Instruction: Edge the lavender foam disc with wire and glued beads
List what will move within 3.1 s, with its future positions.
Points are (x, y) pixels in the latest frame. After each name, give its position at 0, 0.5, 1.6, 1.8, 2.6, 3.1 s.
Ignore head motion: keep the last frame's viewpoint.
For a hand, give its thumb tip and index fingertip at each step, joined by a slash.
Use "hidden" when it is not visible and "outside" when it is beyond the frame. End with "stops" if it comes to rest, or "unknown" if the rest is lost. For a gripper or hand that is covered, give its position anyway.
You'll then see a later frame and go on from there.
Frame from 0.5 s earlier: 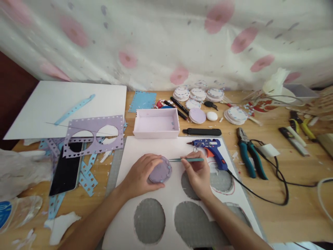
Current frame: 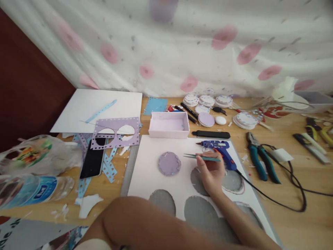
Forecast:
teal tweezers: (203, 158) (215, 159) (193, 137) (194, 137) (190, 136) (198, 132)
pale pink rectangular bead box: (169, 124) (169, 124) (170, 131) (170, 131) (170, 131) (169, 127)
right hand: (198, 157)/(204, 158) (208, 159)/(216, 158) (186, 136)/(185, 138) (186, 135)/(187, 138) (188, 134)/(189, 138) (195, 130)/(199, 134)

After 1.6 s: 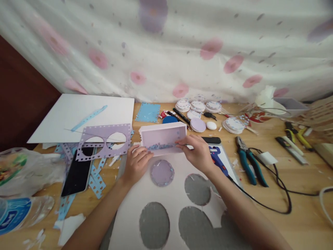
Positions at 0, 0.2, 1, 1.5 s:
left hand: (148, 156)/(155, 156) (149, 156)/(155, 156) (149, 156)/(155, 156) (151, 146)/(154, 141)
right hand: (179, 144)/(179, 147) (180, 143)/(180, 146) (181, 142)/(182, 146) (188, 140)/(192, 143)

